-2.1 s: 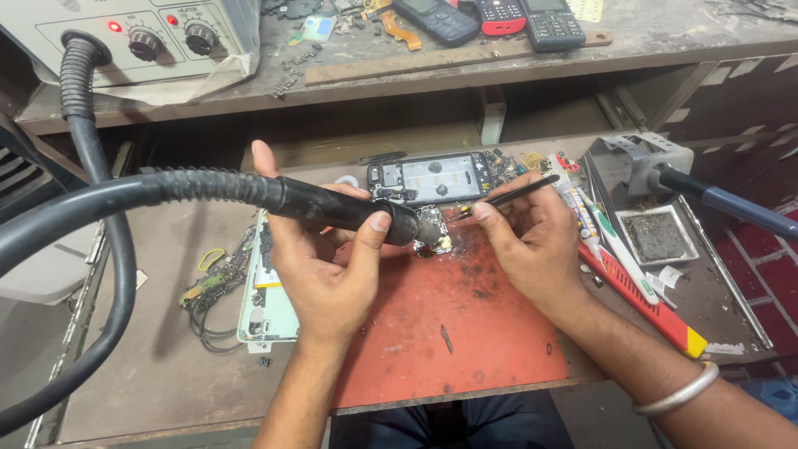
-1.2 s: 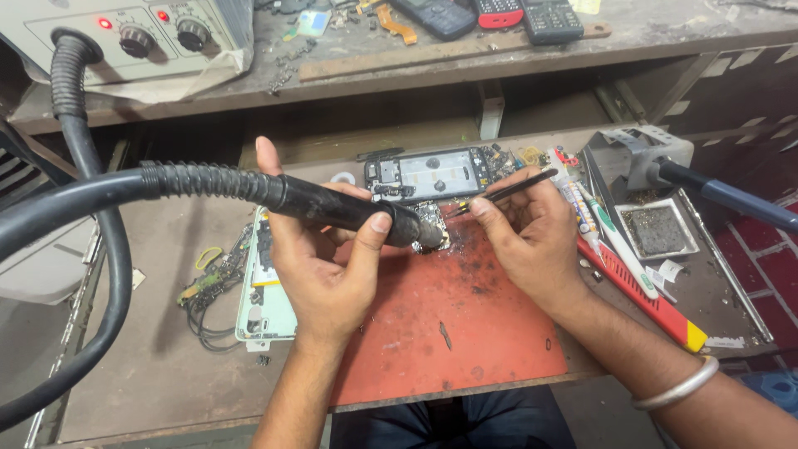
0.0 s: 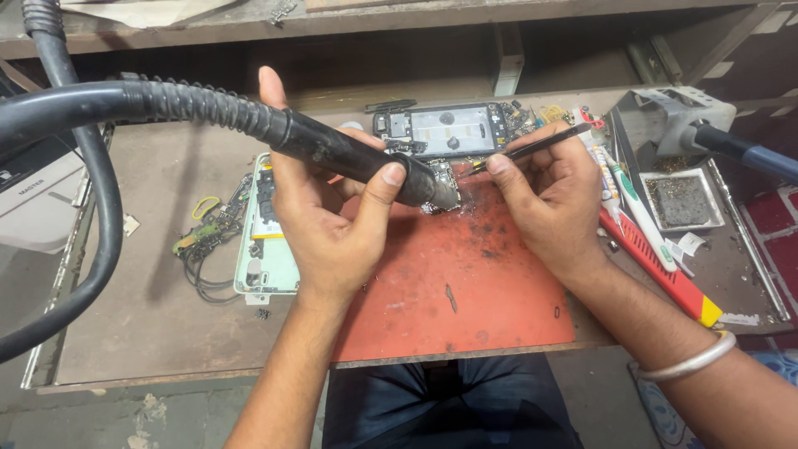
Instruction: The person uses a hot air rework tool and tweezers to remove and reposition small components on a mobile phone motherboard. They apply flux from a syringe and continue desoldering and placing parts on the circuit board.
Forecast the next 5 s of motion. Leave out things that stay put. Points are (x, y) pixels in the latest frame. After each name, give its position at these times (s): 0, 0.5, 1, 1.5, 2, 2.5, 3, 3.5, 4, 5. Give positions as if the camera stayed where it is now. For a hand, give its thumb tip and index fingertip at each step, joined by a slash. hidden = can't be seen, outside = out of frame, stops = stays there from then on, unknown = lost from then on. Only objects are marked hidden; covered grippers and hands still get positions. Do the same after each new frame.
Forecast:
black hot air gun: (359, 160) (352, 165) (358, 165) (345, 162) (337, 160) stops
metal tweezers: (521, 152) (522, 152) (522, 153) (521, 152) (507, 163) stops
left hand: (397, 160)/(260, 84) (388, 165)/(257, 94) (392, 169)/(264, 91) (380, 169)/(248, 99) (373, 158)/(238, 101) (376, 158)/(239, 99) (374, 158)/(238, 99) (370, 159)/(237, 100) (366, 156)/(233, 100) (373, 154)/(235, 98)
right hand: (495, 160)/(511, 152) (497, 162)/(513, 153) (496, 161)/(513, 153) (496, 163)/(512, 157) (484, 172)/(496, 166) stops

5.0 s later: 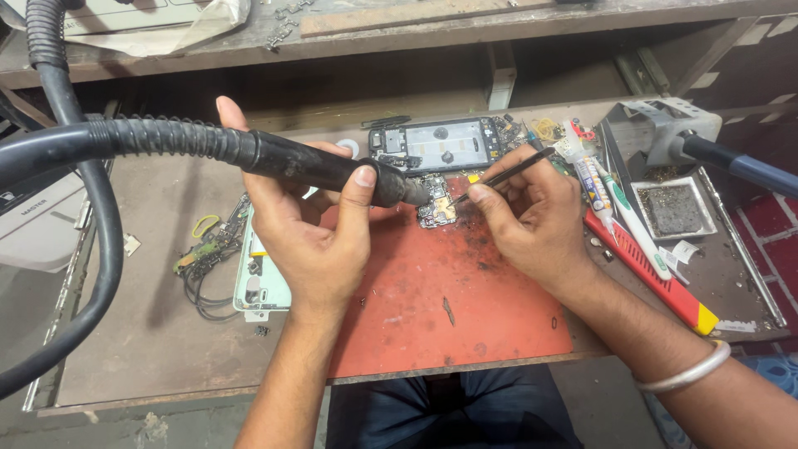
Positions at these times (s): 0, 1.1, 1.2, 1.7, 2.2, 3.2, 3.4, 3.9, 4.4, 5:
black hot air gun: (329, 172) (337, 166) (337, 167) (328, 177) (333, 175) (359, 178) (356, 177) (358, 178) (350, 171) (350, 165)
left hand: (364, 170)/(229, 118) (369, 161)/(228, 107) (365, 172)/(234, 114) (359, 176)/(228, 122) (365, 176)/(235, 118) (390, 181)/(261, 113) (389, 178)/(257, 112) (390, 185)/(258, 108) (381, 174)/(250, 112) (382, 169)/(245, 99)

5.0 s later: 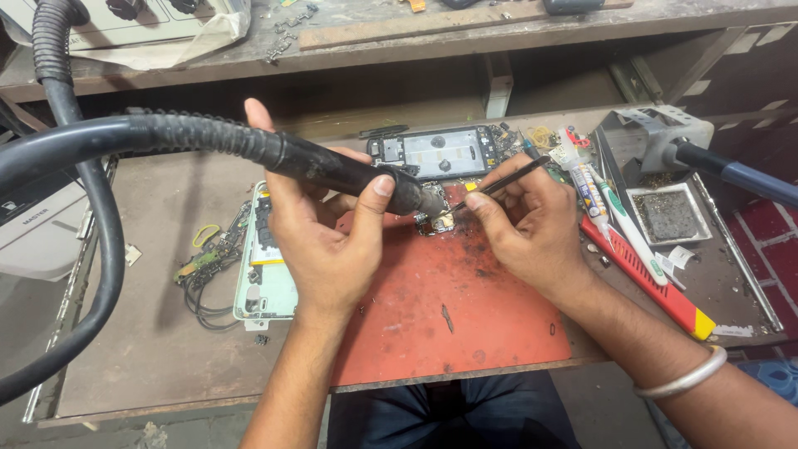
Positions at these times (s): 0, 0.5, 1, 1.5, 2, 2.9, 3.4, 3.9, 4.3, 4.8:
black hot air gun: (349, 176) (348, 176) (330, 178) (335, 180) (334, 184) (337, 188) (345, 188) (338, 188) (326, 186) (327, 186)
left hand: (380, 180)/(247, 113) (379, 176)/(244, 117) (364, 178)/(228, 128) (365, 182)/(235, 131) (366, 187)/(237, 132) (368, 190)/(240, 131) (377, 194)/(250, 122) (371, 187)/(239, 127) (360, 186)/(226, 134) (360, 185)/(226, 132)

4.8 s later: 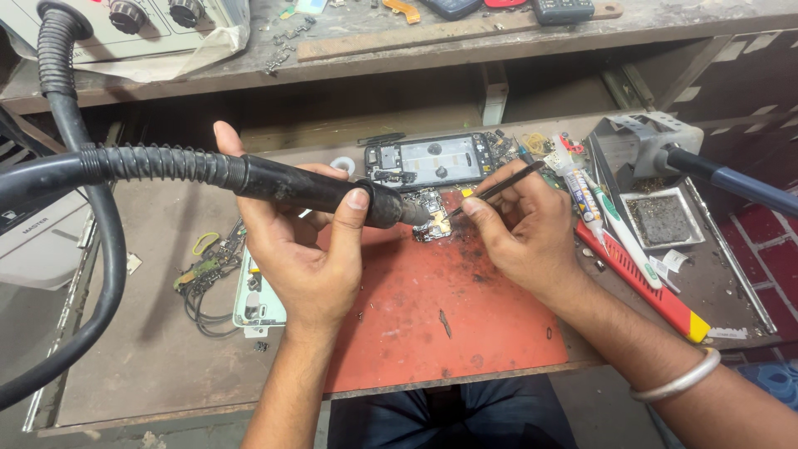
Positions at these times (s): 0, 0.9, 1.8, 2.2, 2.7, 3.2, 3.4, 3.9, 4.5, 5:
black hot air gun: (324, 193) (280, 184) (248, 175) (272, 176) (284, 174) (339, 158) (396, 143) (613, 101) stops
metal tweezers: (491, 191) (539, 168) (542, 168) (537, 178) (544, 140) (524, 172) (559, 219) stops
blue soldering iron: (729, 178) (729, 178) (729, 178) (729, 178) (729, 178) (729, 178) (729, 178) (763, 190) (782, 219) (752, 227)
left hand: (356, 192)/(225, 143) (319, 176)/(175, 142) (284, 162)/(181, 148) (312, 168)/(227, 145) (325, 170)/(230, 138) (384, 159)/(292, 129) (443, 145)/(359, 110) (659, 108)/(599, 71) (654, 114)/(592, 82) (660, 113)/(600, 80)
right hand: (471, 200)/(480, 196) (500, 179)/(516, 165) (502, 178)/(519, 161) (499, 188)/(511, 170) (533, 153)/(529, 143) (526, 185)/(553, 179) (591, 195)/(619, 206) (751, 170)/(776, 149) (764, 181)/(758, 178) (755, 179)/(748, 180)

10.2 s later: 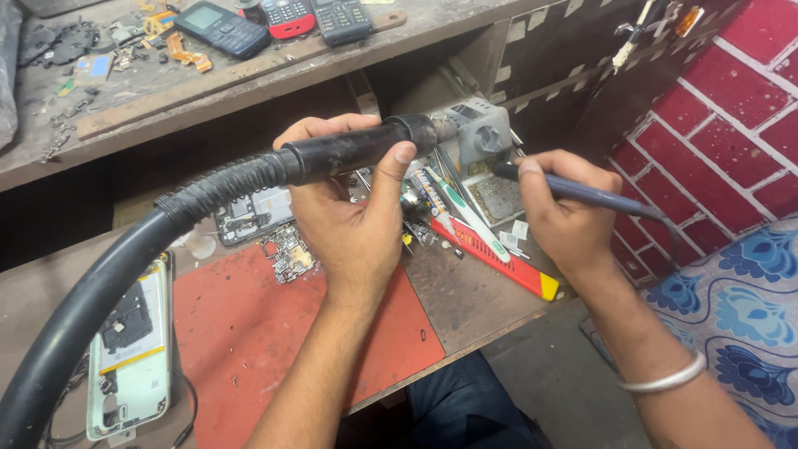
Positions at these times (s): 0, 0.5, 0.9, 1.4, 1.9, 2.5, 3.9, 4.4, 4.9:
black hot air gun: (367, 147) (366, 147) (358, 146) (359, 146) (360, 146) (364, 146) (351, 145) (323, 139) (125, 218)
blue soldering iron: (570, 188) (572, 183) (582, 186) (574, 186) (581, 184) (575, 185) (576, 124) (541, 157) (473, 157)
left hand: (404, 147)/(342, 133) (403, 147)/(342, 133) (397, 142)/(334, 130) (399, 142)/(332, 128) (401, 144)/(335, 132) (403, 145)/(338, 129) (391, 141)/(322, 129) (367, 137)/(296, 126) (194, 205)/(76, 209)
right hand: (532, 162)/(523, 163) (535, 159)/(524, 162) (539, 161)/(525, 165) (537, 159)/(526, 162) (540, 159)/(526, 163) (535, 159)/(525, 160) (527, 116)/(531, 119) (486, 168)/(513, 173) (338, 225)/(354, 218)

